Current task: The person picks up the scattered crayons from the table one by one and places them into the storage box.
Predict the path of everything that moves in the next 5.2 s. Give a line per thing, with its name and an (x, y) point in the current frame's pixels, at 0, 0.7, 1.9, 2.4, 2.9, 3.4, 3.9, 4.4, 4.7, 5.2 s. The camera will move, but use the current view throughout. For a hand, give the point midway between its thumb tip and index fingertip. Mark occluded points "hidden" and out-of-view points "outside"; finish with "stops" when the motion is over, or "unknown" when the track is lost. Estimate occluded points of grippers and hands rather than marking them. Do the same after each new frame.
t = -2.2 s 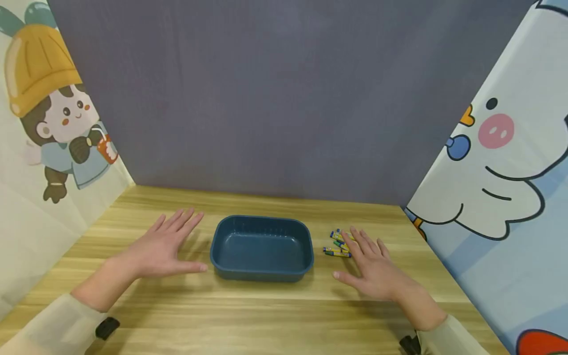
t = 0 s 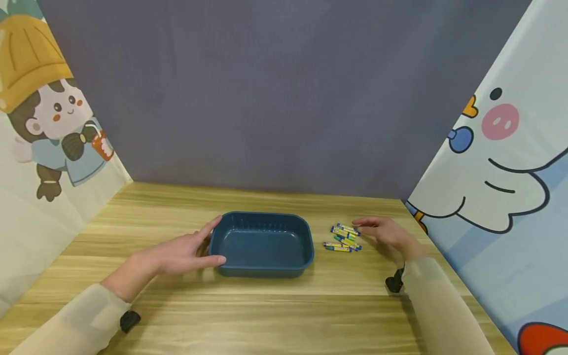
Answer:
dark blue crayon with yellow wrapper: (348, 229) (349, 228) (308, 209) (259, 219) (238, 230) (238, 239) stops
right hand: (358, 227) (355, 231) (314, 211) (264, 221) (241, 232) (241, 241) (242, 238) (243, 238) (242, 239) (241, 230)

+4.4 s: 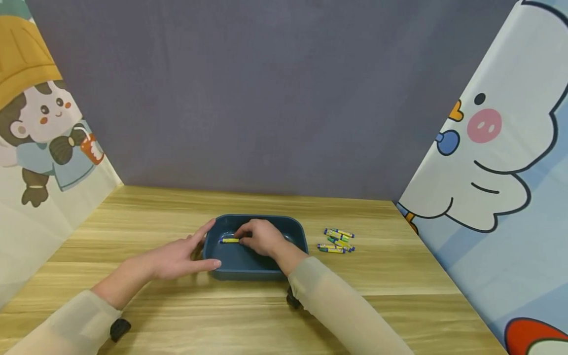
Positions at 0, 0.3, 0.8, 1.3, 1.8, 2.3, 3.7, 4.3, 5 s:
blue crayon with yellow wrapper: (345, 233) (345, 233) (345, 233) (345, 233) (345, 233) (345, 233) (346, 225) (314, 213) (265, 227)
right hand: (237, 241) (237, 242) (236, 233) (278, 210) (335, 218) (349, 232) (351, 226) (317, 214) (269, 228)

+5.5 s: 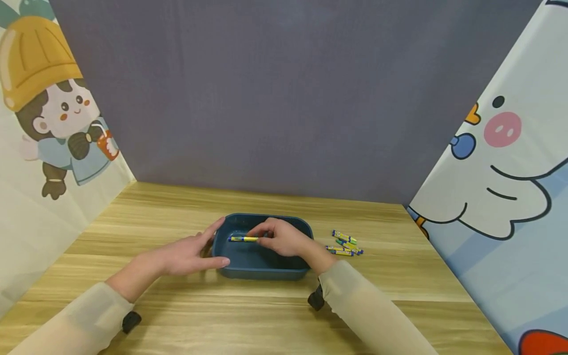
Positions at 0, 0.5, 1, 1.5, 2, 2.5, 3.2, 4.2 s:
blue crayon with yellow wrapper: (251, 239) (242, 242) stops
right hand: (254, 240) (244, 244) (244, 247) (244, 247) (244, 244) (258, 222) (341, 223) (348, 239)

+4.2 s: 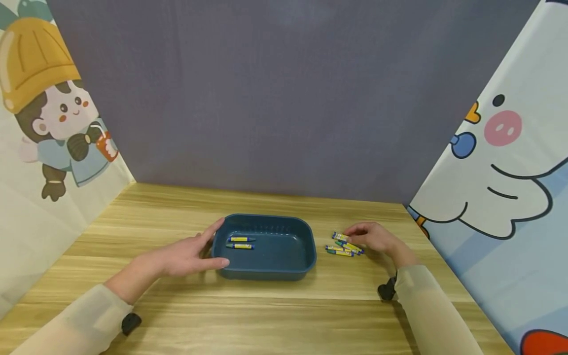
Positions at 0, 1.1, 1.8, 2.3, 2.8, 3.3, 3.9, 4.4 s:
yellow crayon with yellow wrapper: (343, 238) (319, 218) (265, 225) (242, 240) (241, 252) stops
right hand: (348, 239) (323, 221) (268, 228) (246, 241) (242, 253) (240, 255) (242, 241) (318, 215)

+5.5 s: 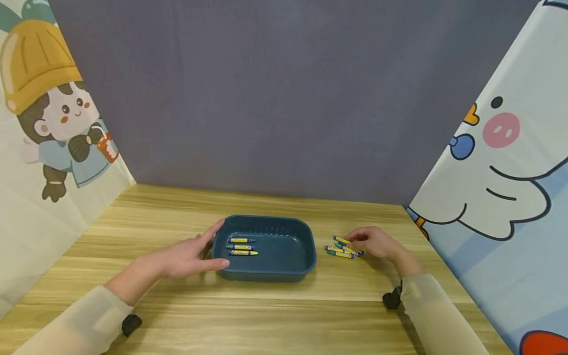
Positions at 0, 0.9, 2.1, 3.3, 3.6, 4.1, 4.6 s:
green crayon with yellow wrapper: (344, 241) (330, 223) (241, 249) (240, 260) stops
right hand: (350, 244) (335, 227) (246, 252) (244, 261) (244, 256) (277, 234) (345, 240)

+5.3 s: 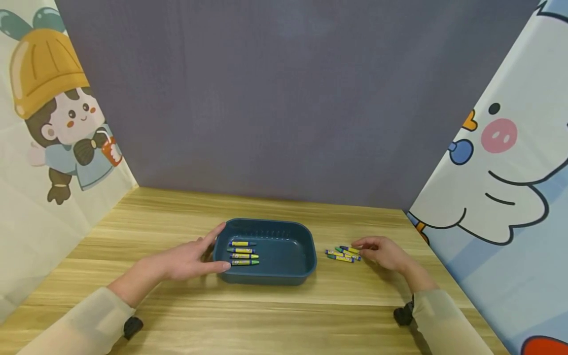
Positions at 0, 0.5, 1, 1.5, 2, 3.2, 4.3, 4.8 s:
blue crayon with yellow wrapper: (352, 249) (353, 248) (335, 233) (298, 235) (269, 236) (258, 247) stops
right hand: (359, 252) (359, 251) (341, 237) (304, 239) (274, 240) (262, 250) (305, 220) (346, 244)

